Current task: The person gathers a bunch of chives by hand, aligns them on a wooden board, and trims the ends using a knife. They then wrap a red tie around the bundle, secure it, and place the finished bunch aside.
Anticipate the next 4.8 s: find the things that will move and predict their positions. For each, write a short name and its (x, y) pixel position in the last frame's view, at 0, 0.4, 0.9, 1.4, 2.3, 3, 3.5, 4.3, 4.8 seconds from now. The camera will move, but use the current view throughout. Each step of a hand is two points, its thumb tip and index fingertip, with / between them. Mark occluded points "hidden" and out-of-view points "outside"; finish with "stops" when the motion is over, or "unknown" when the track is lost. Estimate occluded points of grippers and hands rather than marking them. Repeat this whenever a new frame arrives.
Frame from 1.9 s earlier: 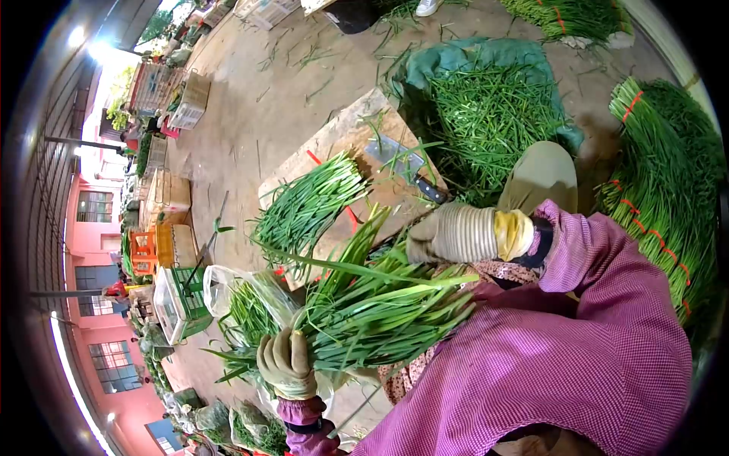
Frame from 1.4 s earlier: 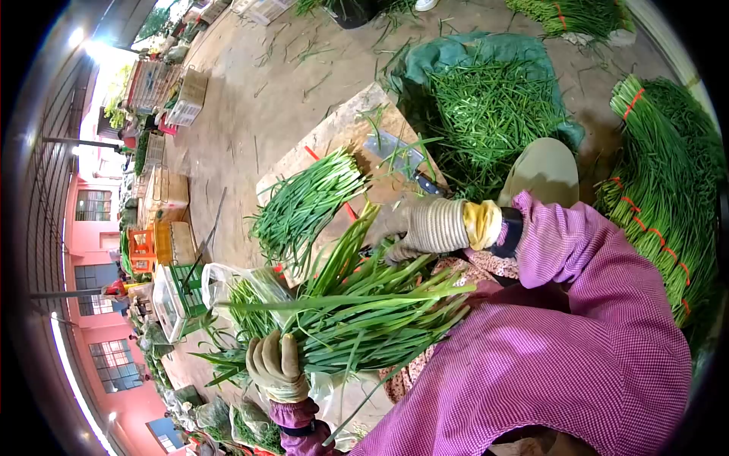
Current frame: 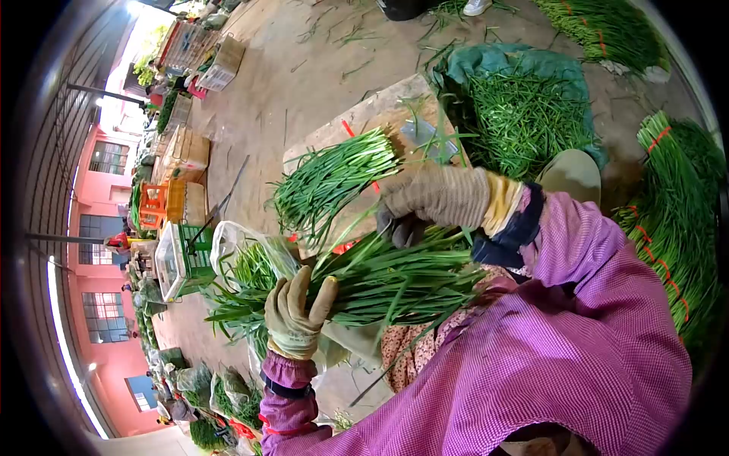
bunch of loose green chives: (376, 285) (374, 269) (380, 272) (383, 272) (378, 273) (376, 273) (376, 264) (386, 263) (382, 258)
left hand: (311, 293)/(335, 274) (311, 299)/(315, 274) (316, 309)/(309, 282) (319, 307)/(306, 282) (320, 297)/(300, 276) (323, 299)/(305, 276) (325, 293)/(301, 269) (345, 293)/(320, 259) (340, 295)/(314, 261)
right hand: (383, 209)/(381, 224) (538, 90)/(526, 105) (454, 223)/(429, 206) (442, 194)/(440, 190) (481, 181)/(430, 174) (488, 144)/(492, 145) (494, 127)/(484, 136) (446, 253)/(432, 236) (516, 144)/(509, 161)

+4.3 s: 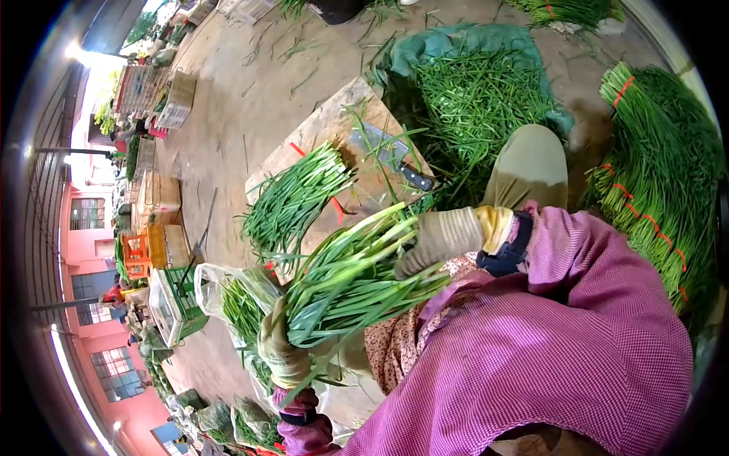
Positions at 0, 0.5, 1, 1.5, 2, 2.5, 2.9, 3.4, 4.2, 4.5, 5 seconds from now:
bunch of loose green chives: (347, 285) (345, 279) (343, 278) (349, 268) (354, 270) (354, 279) (347, 278) (346, 279) (340, 277) (346, 275) (353, 274)
left hand: (315, 321)/(282, 295) (312, 322)/(280, 296) (310, 318)/(290, 286) (315, 319)/(299, 287) (319, 321)/(304, 294) (315, 326)/(305, 300) (314, 327)/(300, 301) (315, 328)/(300, 303) (319, 333)/(307, 309) (332, 328)/(324, 308) (338, 331)/(327, 311)
right hand: (397, 270)/(383, 254) (452, 141)/(449, 159) (402, 239)/(391, 227) (481, 113)/(486, 101) (422, 246)/(392, 241) (418, 249)/(398, 247) (469, 135)/(479, 127) (468, 142)/(470, 143) (427, 143)/(423, 139) (398, 194)/(392, 182) (372, 227)/(361, 214)

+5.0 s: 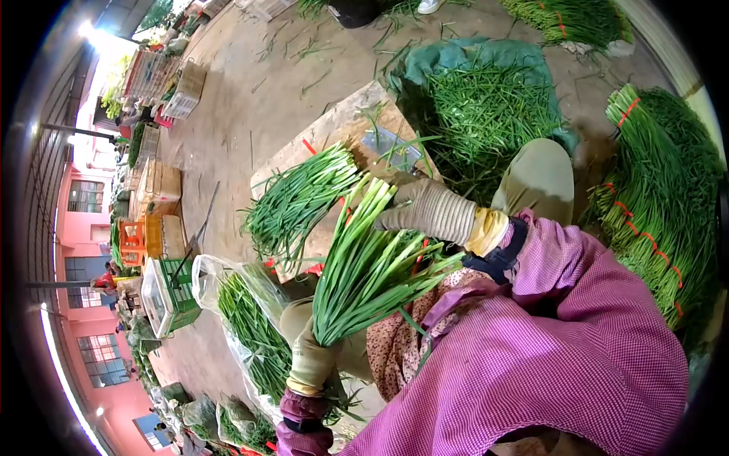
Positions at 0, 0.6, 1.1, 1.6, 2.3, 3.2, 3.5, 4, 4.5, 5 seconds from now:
bunch of loose green chives: (362, 274) (363, 278) (359, 280) (363, 279) (368, 282) (379, 280) (377, 282) (377, 290) (377, 291) (367, 296)
left hand: (343, 330)/(333, 309) (348, 336)/(344, 317) (355, 343)/(354, 327) (359, 340)/(357, 323) (367, 347)/(365, 327) (373, 343)/(373, 326) (373, 348)/(374, 327) (370, 356)/(372, 334) (374, 356)/(376, 337) (369, 363)/(372, 349)
right hand: (390, 225)/(378, 212) (473, 117)/(474, 110) (450, 141)/(443, 141) (415, 168)/(402, 156) (414, 154)/(415, 149) (414, 229)/(417, 215) (413, 241)/(417, 233) (475, 147)/(485, 142) (417, 237)/(424, 232) (404, 223)/(408, 206)

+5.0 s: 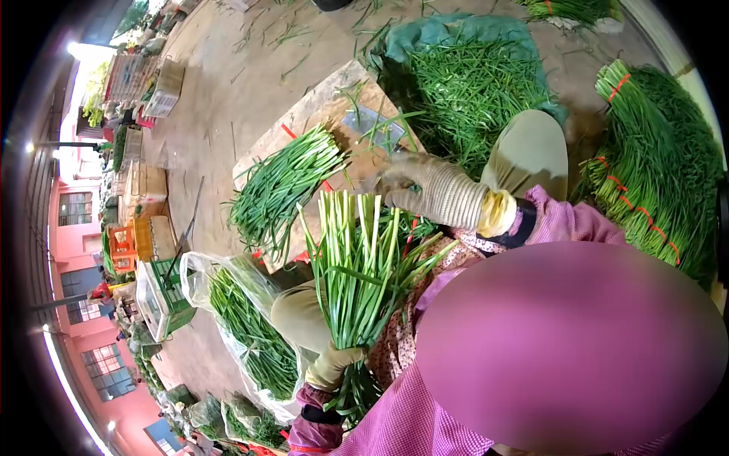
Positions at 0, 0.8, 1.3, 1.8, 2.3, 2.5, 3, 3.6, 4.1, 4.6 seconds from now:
bunch of loose green chives: (355, 282) (351, 283) (349, 287) (344, 276) (337, 279) (333, 282) (323, 282) (317, 279) (297, 280) (253, 290)
left hand: (363, 352)/(365, 337) (366, 350)/(365, 325) (361, 355)/(365, 340) (359, 350)/(365, 339) (350, 351)/(360, 333) (348, 355)/(359, 338) (340, 353)/(347, 339) (339, 348)/(342, 334) (325, 348)/(329, 341) (293, 361)/(298, 340)
right hand: (388, 203)/(392, 184) (374, 239)/(385, 245) (433, 108)/(437, 114) (381, 230)/(392, 227) (395, 235)/(393, 212) (398, 221)/(390, 217) (404, 191)/(428, 215) (404, 210)/(409, 223) (421, 153)/(417, 160) (428, 176)/(436, 169)

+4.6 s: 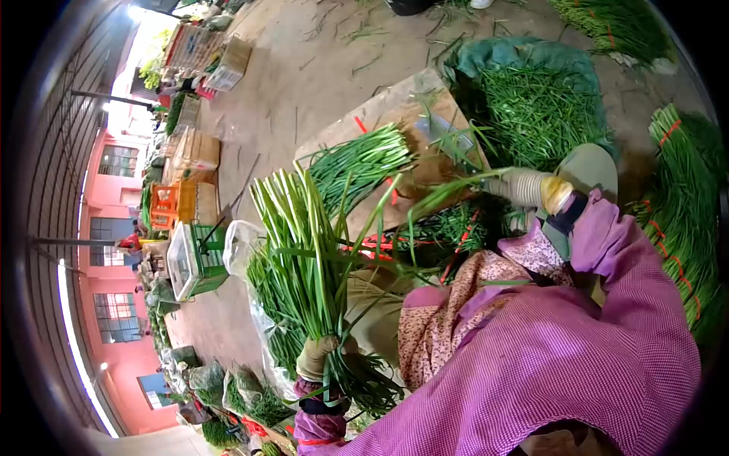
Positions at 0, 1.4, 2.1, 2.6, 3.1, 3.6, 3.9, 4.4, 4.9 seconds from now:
bunch of loose green chives: (310, 264) (451, 294) (465, 283) (467, 288) (464, 286) (464, 286) (468, 285) (467, 284) (462, 286)
left hand: (334, 340)/(342, 321) (417, 377)/(395, 332) (444, 282)/(453, 274) (443, 278)/(450, 278) (450, 288)/(445, 268) (449, 287)/(445, 274) (444, 285)/(443, 272) (437, 282)/(440, 268) (428, 283)/(434, 274)
right hand: (494, 189)/(501, 184) (426, 219)/(413, 239) (449, 193)/(442, 205) (478, 255)/(469, 232) (471, 262)/(483, 239) (466, 248)/(481, 237) (496, 211)/(502, 213) (512, 166)/(510, 135) (529, 166)/(534, 162)

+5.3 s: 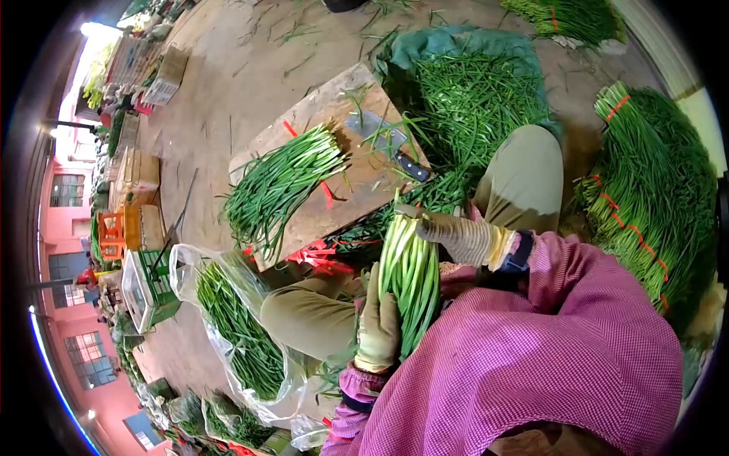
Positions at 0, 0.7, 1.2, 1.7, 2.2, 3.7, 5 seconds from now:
bunch of loose green chives: (410, 285) (397, 305) (381, 283) (418, 122) (232, 303) (273, 161) (286, 163)
left hand: (387, 292)/(376, 266) (407, 308)/(384, 271) (358, 349)/(354, 333) (203, 338)/(140, 299) (166, 253)/(79, 249) (308, 161)/(308, 129) (273, 252)/(277, 244)
right hand: (414, 229)/(398, 206) (382, 231)/(371, 233) outside unknown

